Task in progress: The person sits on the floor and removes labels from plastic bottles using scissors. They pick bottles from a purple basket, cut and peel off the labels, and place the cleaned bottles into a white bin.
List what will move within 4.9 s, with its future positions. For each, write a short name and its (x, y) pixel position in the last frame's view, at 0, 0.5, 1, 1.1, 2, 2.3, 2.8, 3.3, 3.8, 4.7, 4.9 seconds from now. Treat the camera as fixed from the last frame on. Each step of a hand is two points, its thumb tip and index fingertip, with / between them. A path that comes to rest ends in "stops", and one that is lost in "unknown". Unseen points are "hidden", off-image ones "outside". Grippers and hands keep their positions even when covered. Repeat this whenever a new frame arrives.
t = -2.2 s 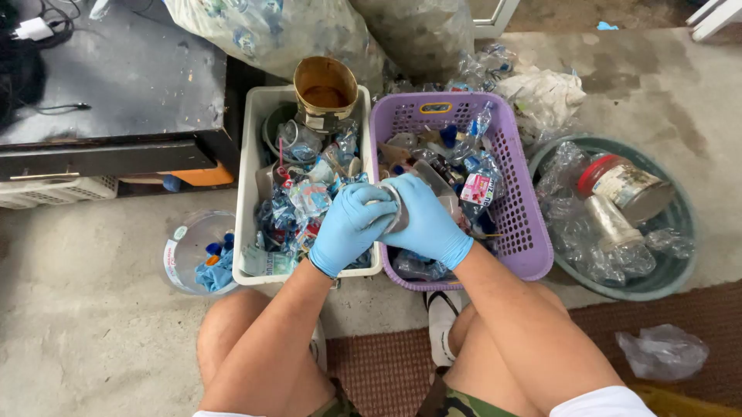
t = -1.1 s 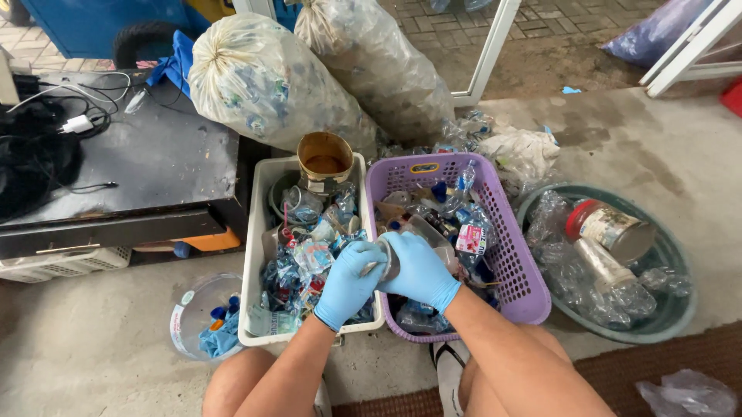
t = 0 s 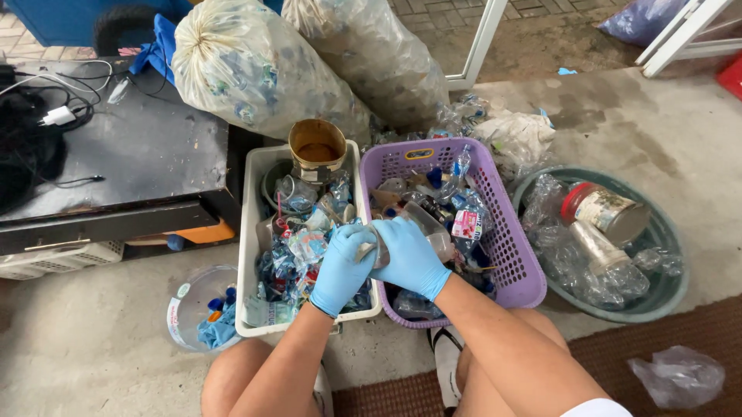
clear plastic cup: (377, 248) (376, 248) (385, 269) (385, 268) (380, 255) (383, 252) (378, 249) (373, 248) (376, 247) stops
left hand: (377, 249)/(375, 242) (376, 247)/(372, 243) (388, 257)/(387, 252) (384, 255)/(385, 252) (377, 247)/(376, 241) (377, 246)/(381, 235) (375, 244)/(372, 238) (367, 238)/(365, 234) (374, 239)/(373, 234) (382, 246)/(381, 242) (378, 242)/(376, 237)
right hand: (364, 273)/(371, 233) (366, 265)/(369, 233) (381, 298)/(385, 257) (379, 300)/(384, 262) (371, 280)/(371, 240) (372, 270)/(372, 236) (371, 271)/(371, 232) (369, 270)/(366, 228) (372, 268)/(370, 228) (374, 274)/(373, 240) (376, 277)/(375, 239)

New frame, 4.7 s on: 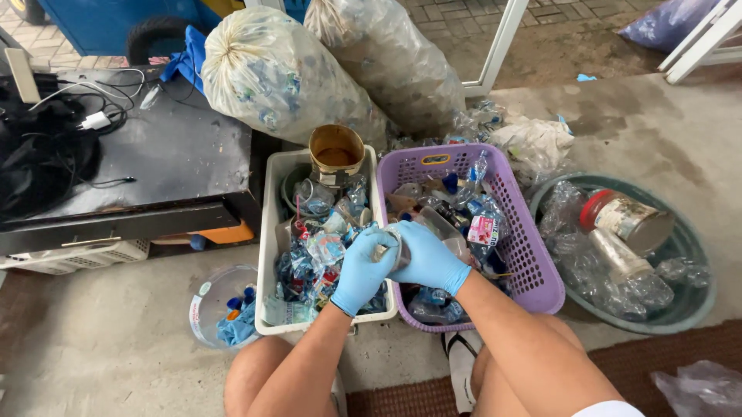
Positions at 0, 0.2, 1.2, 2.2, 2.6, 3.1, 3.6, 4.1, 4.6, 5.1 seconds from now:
clear plastic cup: (395, 250) (394, 251) (377, 251) (384, 241) (381, 258) (382, 254) (374, 261) (379, 238) (364, 235) (350, 236)
left hand: (397, 248)/(396, 243) (392, 244)/(390, 238) (363, 232)/(362, 228) (359, 231)/(360, 224) (333, 216)/(351, 204) (363, 227)/(368, 217) (340, 237)/(340, 233) (380, 254)/(359, 215) (373, 239)/(320, 208) (345, 217)/(325, 203)
right hand: (388, 275)/(388, 242) (391, 278)/(390, 241) (377, 276)/(372, 230) (372, 260)/(375, 217) (374, 289)/(370, 238) (375, 286)/(373, 236) (372, 291)/(366, 241) (368, 265)/(375, 222) (364, 272)/(374, 247) (353, 274)/(361, 257)

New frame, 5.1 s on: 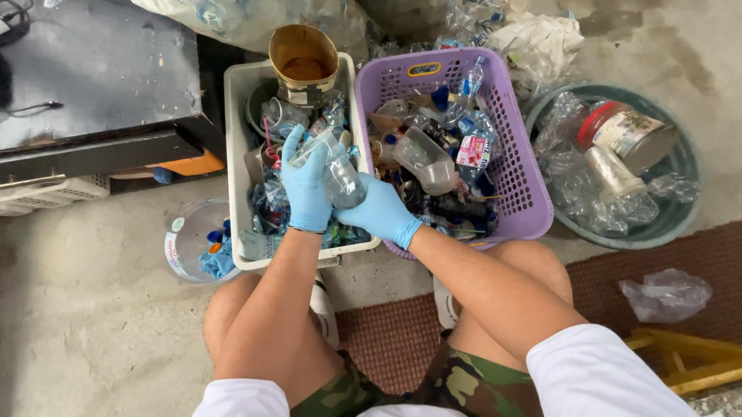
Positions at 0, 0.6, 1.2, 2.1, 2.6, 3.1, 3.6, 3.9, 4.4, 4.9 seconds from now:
clear plastic cup: (332, 170) (406, 121) (662, 173) (663, 200) (669, 181) stops
blue-tinted plastic bottle with pink label: (474, 148) (474, 148) (474, 148) (474, 148) (474, 148) (474, 148) (474, 157) (486, 144) (432, 146) (345, 171)
left hand: (325, 147)/(300, 129) (372, 155)/(349, 137) (421, 239)/(419, 217) (417, 243)/(419, 227) (425, 233)/(427, 222) (425, 230)/(425, 219) (428, 225)/(429, 217) (432, 225)/(430, 218) (371, 162)/(397, 162) (328, 142)/(349, 141)
right hand: (337, 214)/(346, 193) (401, 162)/(430, 129) (643, 187)/(635, 192) (636, 205)/(668, 220) (658, 194)/(694, 202) (492, 145)/(497, 127) (469, 149)/(476, 134) (484, 136)/(496, 122) (457, 146)/(472, 106) (369, 218)/(367, 188)

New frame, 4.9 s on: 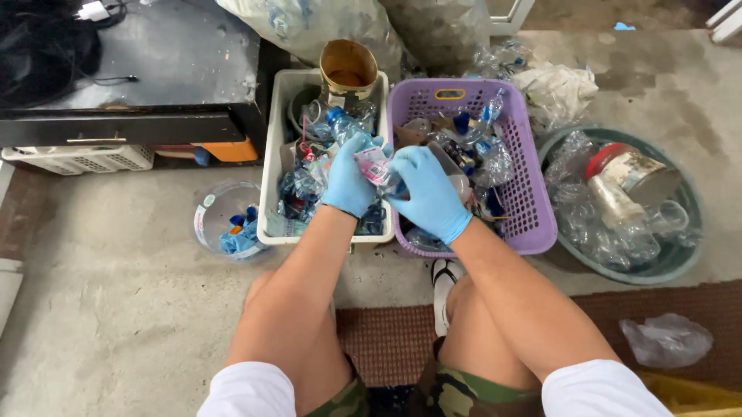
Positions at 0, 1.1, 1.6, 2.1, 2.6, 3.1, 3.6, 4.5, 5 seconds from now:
blue-tinted plastic bottle with pink label: (370, 158) (351, 143) (344, 139) (338, 138) (332, 136) (316, 122) (295, 116) stops
dark-handled scissors: hidden hidden hidden hidden hidden (400, 172) (387, 191) (387, 195) (381, 197)
left hand: (356, 133)/(374, 136) (343, 100)/(349, 112) (333, 113)/(341, 110) (328, 113)/(339, 110) (317, 110)/(324, 103) (290, 96)/(303, 101) (258, 93)/(302, 91) (283, 109)/(293, 84) (256, 106)/(291, 90)
right hand: (387, 198)/(390, 169) (376, 187)/(381, 159) (403, 169)/(403, 163) (363, 220)/(363, 221) (376, 214)/(377, 215) (404, 189)/(402, 158) (392, 205)/(388, 184) (397, 201)/(386, 194) (383, 210)/(380, 194)

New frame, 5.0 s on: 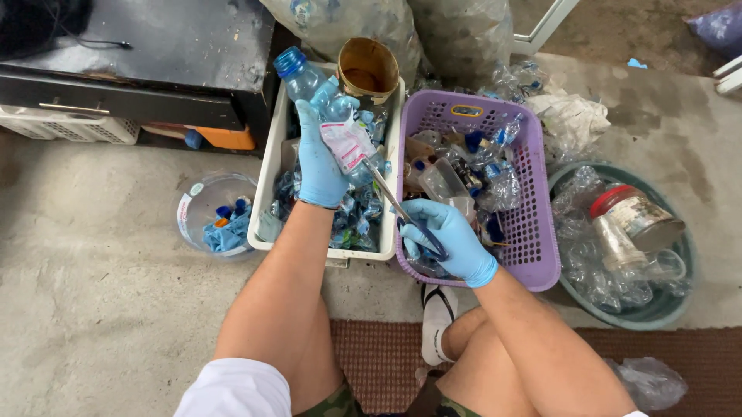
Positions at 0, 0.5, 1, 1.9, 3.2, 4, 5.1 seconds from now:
blue-tinted plastic bottle with pink label: (334, 122) (343, 134) (332, 123) (367, 144) (431, 132) (424, 139) (424, 141)
dark-handled scissors: (406, 217) (398, 211) (389, 215) (365, 235) (388, 237) stops
left hand: (296, 103)/(331, 92) (298, 114)/(347, 113) (304, 104)/(327, 91) (356, 115)/(370, 112) (419, 175)/(407, 160) (417, 166)/(411, 162) (435, 200)/(426, 155)
right hand: (407, 231)/(406, 212) (393, 228)/(394, 201) (404, 230)/(403, 217) (375, 231)/(379, 231) (424, 169)/(438, 144) (424, 171)/(433, 149) (413, 180)/(437, 141)

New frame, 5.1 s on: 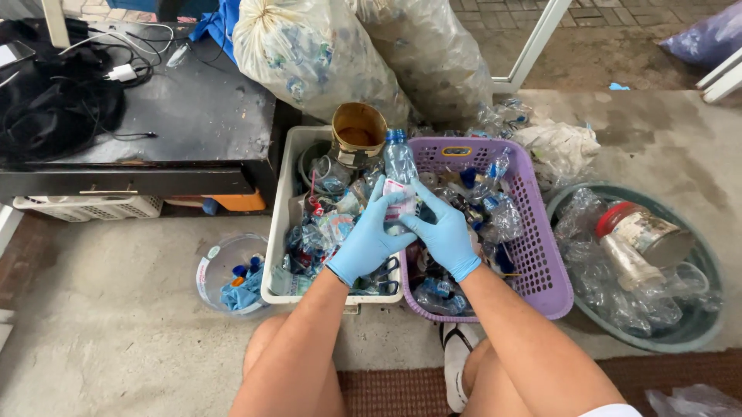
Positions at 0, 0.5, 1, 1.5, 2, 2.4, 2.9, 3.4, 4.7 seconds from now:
blue-tinted plastic bottle with pink label: (400, 183) (399, 184) (405, 188) (413, 185) (406, 192) (400, 189) (385, 176) (400, 173) (378, 194)
left hand: (417, 234)/(403, 195) (418, 233)/(405, 197) (414, 233)/(403, 200) (406, 225)/(403, 190) (410, 221)/(400, 205) (408, 205)/(392, 200) (391, 201)/(380, 198) (401, 206)/(388, 197) (366, 205)/(369, 197)
right hand: (396, 219)/(412, 181) (408, 210)/(411, 187) (411, 208)/(408, 205) (452, 181)/(446, 191) (428, 196)/(432, 201) (448, 186)/(448, 198) (398, 210)/(405, 193) (387, 235)/(395, 206) (377, 244)/(381, 207)

